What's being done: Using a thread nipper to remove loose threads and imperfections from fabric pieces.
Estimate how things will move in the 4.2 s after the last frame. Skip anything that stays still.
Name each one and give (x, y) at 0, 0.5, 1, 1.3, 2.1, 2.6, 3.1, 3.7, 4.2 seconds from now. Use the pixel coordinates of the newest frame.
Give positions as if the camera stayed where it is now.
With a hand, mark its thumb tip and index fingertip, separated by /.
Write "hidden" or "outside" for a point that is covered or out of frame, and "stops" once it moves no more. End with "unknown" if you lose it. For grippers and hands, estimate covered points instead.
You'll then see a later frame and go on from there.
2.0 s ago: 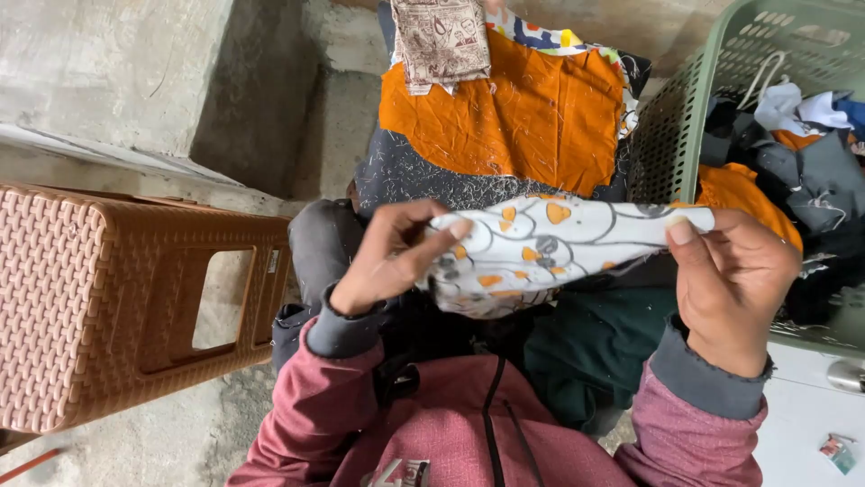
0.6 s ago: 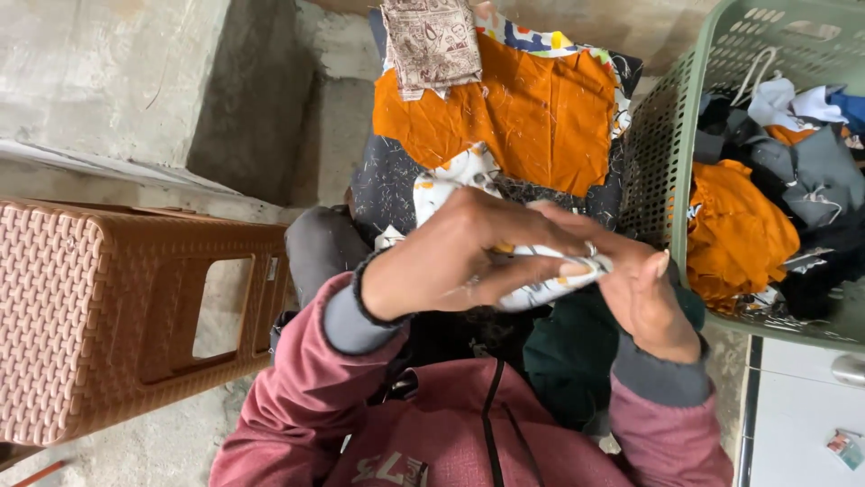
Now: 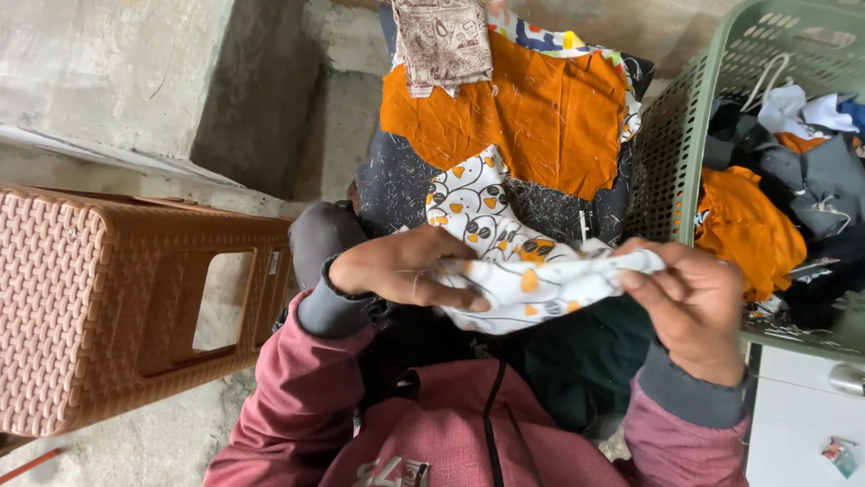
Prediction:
white duck-print fabric piece: (514, 264) (551, 253) (503, 246) (525, 224) (503, 227) (514, 227) (516, 228) stops
left hand: (480, 310)/(448, 295) (431, 218)/(430, 209) (473, 188)/(485, 176) (510, 230)/(532, 221) (502, 253)/(496, 252) (506, 235)/(507, 231) (504, 209)/(492, 244) (515, 223)/(494, 264) (496, 225)/(484, 261)
right hand: (620, 279)/(618, 253) (781, 290)/(797, 273) (553, 308)/(540, 280) (535, 248)/(498, 234) (509, 277)/(527, 224) (518, 270)/(543, 228) (517, 281)/(544, 239) (525, 272)/(526, 254) (564, 244)/(550, 250)

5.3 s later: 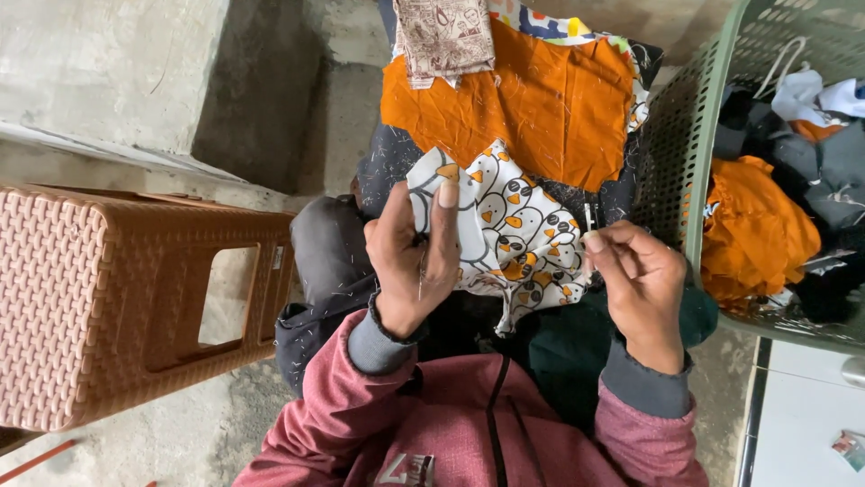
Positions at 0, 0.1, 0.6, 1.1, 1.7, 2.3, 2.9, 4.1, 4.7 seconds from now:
white duck-print fabric piece: (503, 233) (505, 232) (495, 227) (486, 227) (517, 220) (512, 223) (508, 224) (514, 228) (520, 225)
left hand: (439, 188)/(446, 207) (431, 187)/(437, 206) (420, 167)/(430, 182) (391, 150)/(401, 163) (517, 281)/(524, 259) (521, 279)/(503, 261) (532, 290)/(511, 256) (475, 234)/(474, 243) (489, 207)/(498, 221)
right hand: (591, 243)/(582, 250) (590, 248)/(581, 251) (513, 285)/(505, 277) (534, 264)/(532, 264) (525, 264)/(522, 264) (532, 251)/(526, 254) (538, 245)/(535, 252) (638, 200)/(634, 209) (493, 297)/(488, 263)

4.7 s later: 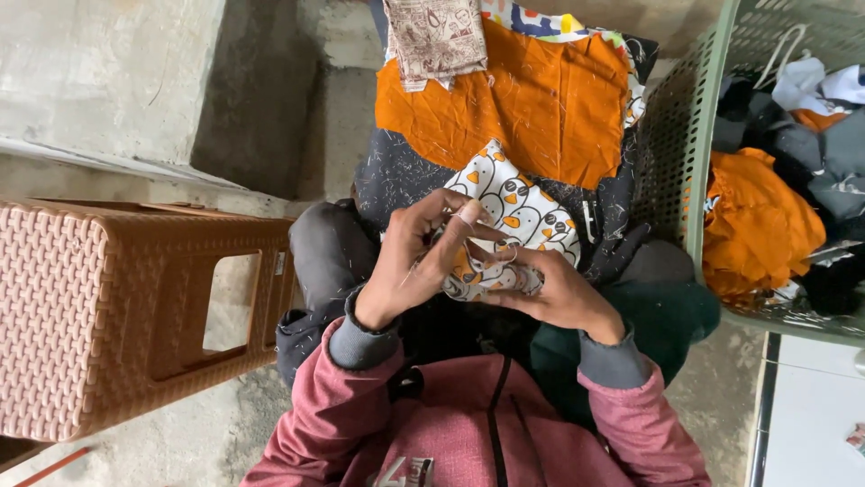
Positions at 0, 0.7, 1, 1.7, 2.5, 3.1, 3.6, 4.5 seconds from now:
white duck-print fabric piece: (511, 227) (496, 237) (508, 238) (520, 241) (518, 241) (510, 242) (496, 228) (492, 230)
left hand: (476, 211)/(487, 224) (405, 174)/(409, 180) (498, 247)/(516, 220) (504, 265)/(513, 263) (503, 255)/(496, 207) (489, 251)/(455, 215) (500, 271)/(464, 232) (497, 272)/(456, 232)
right hand: (488, 299)/(482, 266) (543, 284)/(544, 288) (535, 295)/(541, 299) (576, 294)/(576, 293) (581, 282)/(587, 287) (594, 306)/(595, 291) (518, 297)/(525, 270) (584, 256)/(582, 271)

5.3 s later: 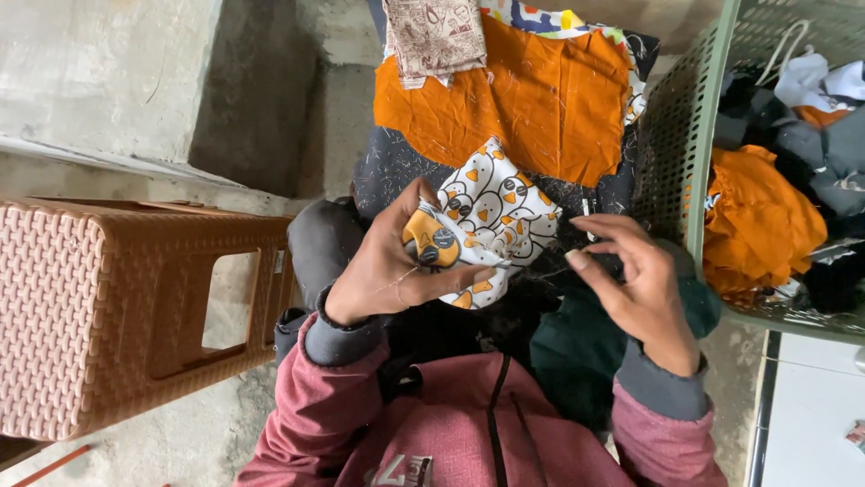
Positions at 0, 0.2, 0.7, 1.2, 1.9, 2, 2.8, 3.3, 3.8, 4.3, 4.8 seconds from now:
left hand: (482, 275)/(438, 230) (505, 288)/(498, 204) (513, 298)/(485, 226) (501, 280)/(468, 232) (522, 291)/(515, 272) (530, 300)/(522, 277) (543, 315)/(531, 288) (556, 315)/(530, 291) (565, 314)/(545, 319) (545, 319)/(546, 308) (541, 327)/(529, 312)
right hand: (573, 257)/(573, 226) (514, 286)/(503, 247) (511, 256)/(514, 257) (548, 225)/(546, 232) (545, 224)/(542, 225) (547, 223)/(545, 223) (591, 204)/(588, 205) (543, 219)/(540, 220) (575, 212)/(571, 213) (589, 208)/(584, 211) (487, 265)/(485, 267)

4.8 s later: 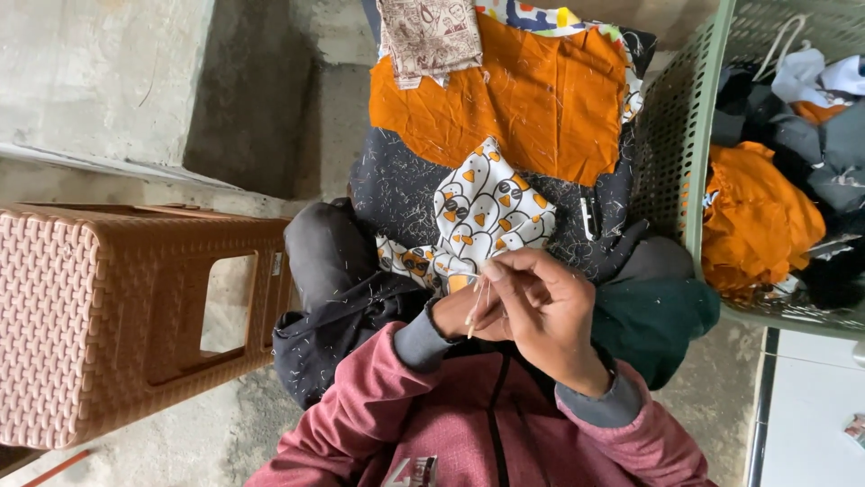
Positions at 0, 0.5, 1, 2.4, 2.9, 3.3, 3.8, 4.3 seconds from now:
white duck-print fabric piece: (484, 223) (486, 222) (489, 221) (488, 229) (488, 222) (497, 225) (494, 218) (497, 245)
left hand: (540, 326)/(528, 311) (529, 284)/(542, 267) (534, 285)/(499, 282) (515, 287)/(479, 287) (505, 287)/(517, 278) (502, 274)/(465, 277) (501, 264)/(516, 246) (490, 286)/(498, 277)
right hand: (484, 265)/(482, 268) (629, 209)/(614, 217) (636, 214)/(624, 218) (704, 185)/(687, 194) (705, 176)/(692, 182) (575, 224)/(584, 203) (523, 278)/(530, 275) (580, 291)/(585, 294)

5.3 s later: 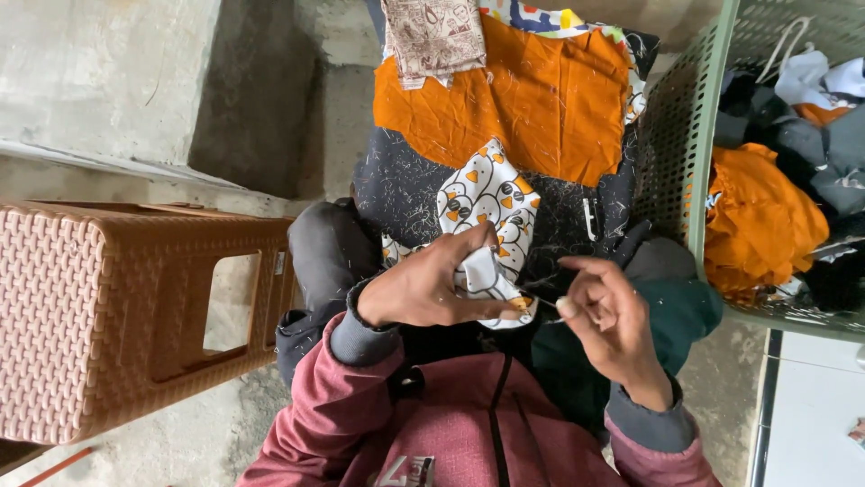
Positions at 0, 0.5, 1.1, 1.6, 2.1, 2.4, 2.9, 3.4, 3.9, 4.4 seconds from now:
left hand: (512, 308)/(497, 269) (499, 348)/(529, 289) (503, 354)/(505, 291) (502, 353)/(542, 277) (517, 355)/(546, 292) (524, 349)/(542, 291) (533, 367)/(530, 316) (520, 356)/(518, 299) (516, 342)/(495, 305) (511, 325)/(525, 285)
right hand: (560, 301)/(568, 261) (527, 270)/(540, 223) (630, 219)/(673, 214) (536, 267)/(537, 300) (565, 243)/(603, 299) (602, 233)/(639, 291) (650, 207)/(683, 264) (734, 165)/(754, 228) (621, 171)/(650, 215) (583, 222)/(591, 247)

